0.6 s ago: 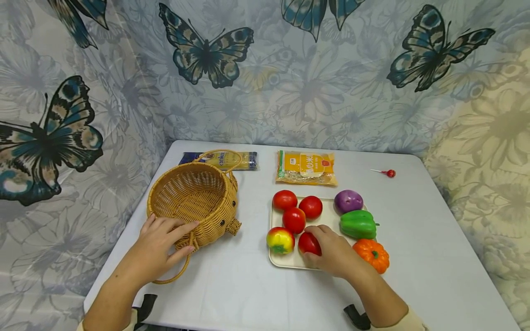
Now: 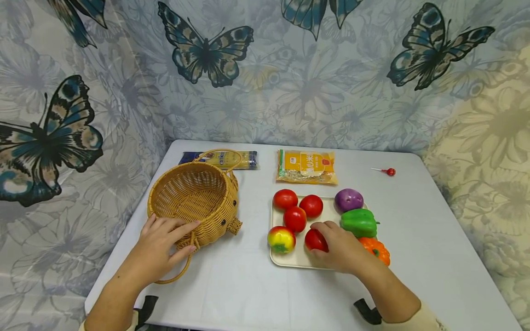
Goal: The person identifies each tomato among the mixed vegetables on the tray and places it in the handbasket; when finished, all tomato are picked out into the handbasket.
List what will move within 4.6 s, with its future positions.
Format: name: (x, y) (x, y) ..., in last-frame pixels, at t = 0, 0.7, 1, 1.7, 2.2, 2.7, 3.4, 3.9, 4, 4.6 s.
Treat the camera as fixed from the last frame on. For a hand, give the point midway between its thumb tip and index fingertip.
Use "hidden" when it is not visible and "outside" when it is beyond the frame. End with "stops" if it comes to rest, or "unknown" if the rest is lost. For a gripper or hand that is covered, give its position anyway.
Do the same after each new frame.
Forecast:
red tomato: (317, 241) (316, 228) (308, 215) (269, 194) (236, 182) (214, 180) (201, 193) (207, 203) (207, 205) (205, 213)
right hand: (318, 242) (317, 229) (308, 217) (270, 195) (237, 184) (213, 181) (200, 195) (203, 197) (205, 196) (227, 184)

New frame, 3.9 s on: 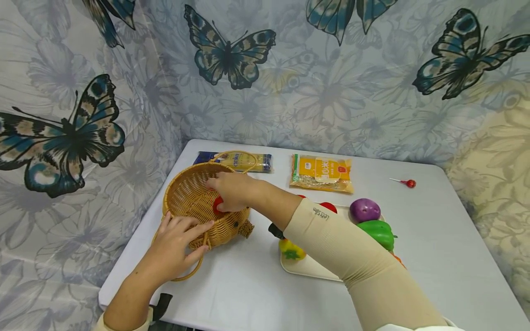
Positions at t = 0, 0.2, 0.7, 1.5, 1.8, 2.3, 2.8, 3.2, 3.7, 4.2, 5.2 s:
red tomato: (222, 205) (221, 207) (217, 215) stops
red tomato: (300, 207) (300, 207) (300, 207) (300, 207) (300, 207) (299, 206) (298, 206) (298, 205) (298, 201) (294, 194) (267, 184)
right hand: (217, 199) (219, 197) (242, 187) (285, 194) (292, 199) (296, 206) (297, 209) (298, 208) (297, 202) (294, 195) (266, 183)

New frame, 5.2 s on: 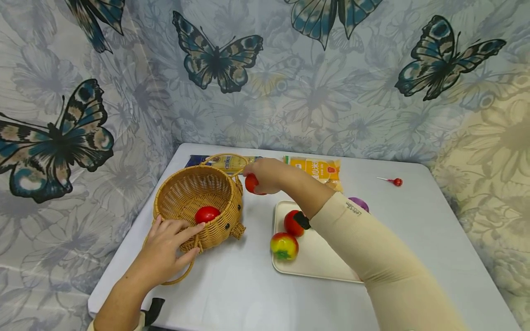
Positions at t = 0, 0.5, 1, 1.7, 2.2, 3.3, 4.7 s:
red tomato: (256, 184) (236, 179) (218, 181) (204, 198) hidden (196, 199) (196, 199)
right hand: (256, 184) (238, 179) (219, 183) (205, 201) (205, 204) (269, 195) (316, 215)

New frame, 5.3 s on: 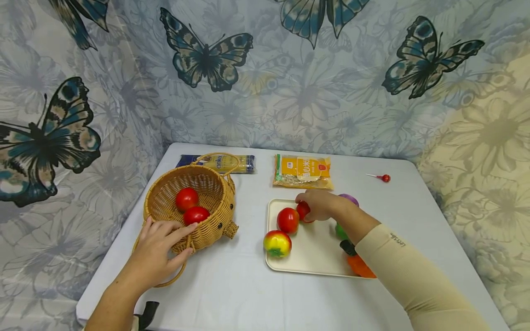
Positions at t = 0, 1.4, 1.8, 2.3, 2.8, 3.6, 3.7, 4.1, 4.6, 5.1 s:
red tomato: (306, 211) (293, 188) (275, 184) (248, 182) (221, 182) (202, 198) (202, 198) (208, 201) (215, 205) (215, 205)
right hand: (308, 213) (296, 189) (277, 185) (251, 183) (223, 184) (202, 200) (202, 201) (202, 201) (220, 193) (260, 194)

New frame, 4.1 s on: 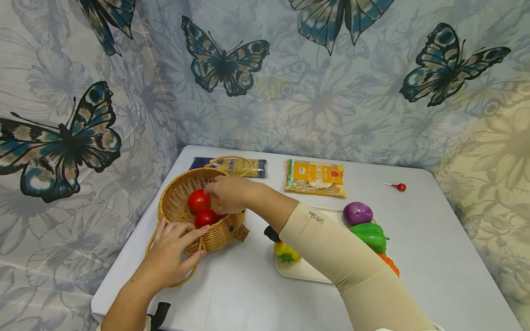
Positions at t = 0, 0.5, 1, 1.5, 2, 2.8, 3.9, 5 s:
red tomato: (312, 228) (312, 228) (312, 228) (312, 228) (312, 226) (310, 226) (297, 205) (243, 186)
right hand: (215, 203) (233, 196) (272, 198) (294, 211) (305, 223) (309, 229) (295, 207) (242, 188)

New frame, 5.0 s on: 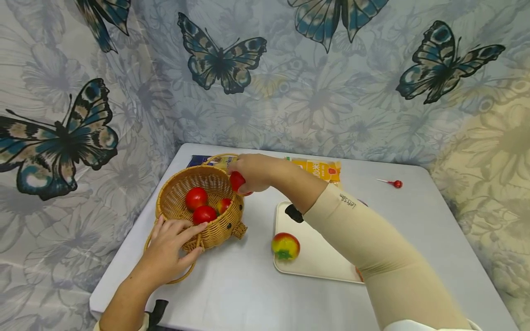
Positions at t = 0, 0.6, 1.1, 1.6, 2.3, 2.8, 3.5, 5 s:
red tomato: (240, 183) (211, 190) (208, 199) (208, 198) (215, 190) stops
yellow-red tomato with green stem: (286, 246) (286, 246) (286, 246) (286, 246) (286, 246) (286, 246) (284, 245) (282, 228)
right hand: (239, 185) (211, 194) (208, 202) (217, 199) (250, 206) (270, 227) (284, 249) (283, 231)

